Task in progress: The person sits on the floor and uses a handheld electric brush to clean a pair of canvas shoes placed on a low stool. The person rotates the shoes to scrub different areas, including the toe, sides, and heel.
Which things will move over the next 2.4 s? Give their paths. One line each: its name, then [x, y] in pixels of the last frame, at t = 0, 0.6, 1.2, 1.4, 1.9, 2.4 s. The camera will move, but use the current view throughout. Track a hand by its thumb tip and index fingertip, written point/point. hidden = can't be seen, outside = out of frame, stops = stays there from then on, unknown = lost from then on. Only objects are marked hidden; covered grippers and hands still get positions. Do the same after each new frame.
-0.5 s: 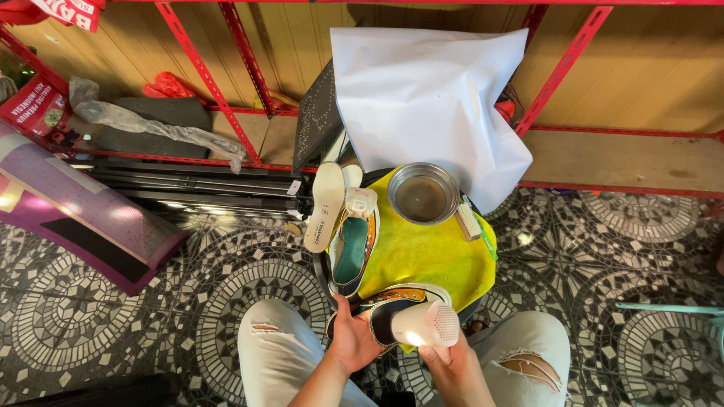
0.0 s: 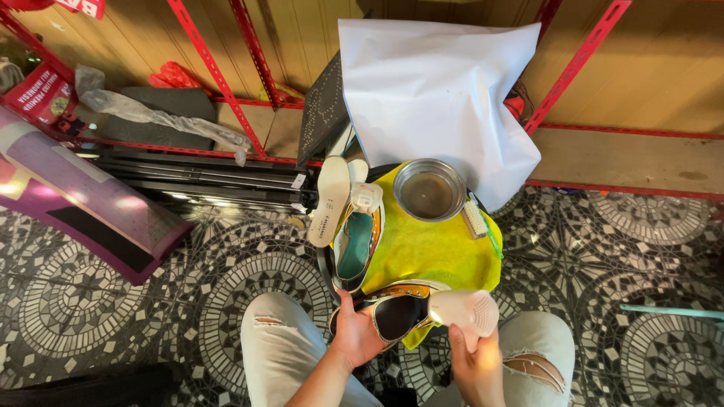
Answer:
pale pink handheld electric dryer: [464, 312] [458, 308] [444, 317] [434, 318] [426, 320] [425, 321]
right hand: [450, 333]/[468, 314] [448, 330]/[466, 311] [439, 335]/[454, 314] [433, 336]/[446, 313] [420, 339]/[437, 313] [419, 339]/[436, 312]

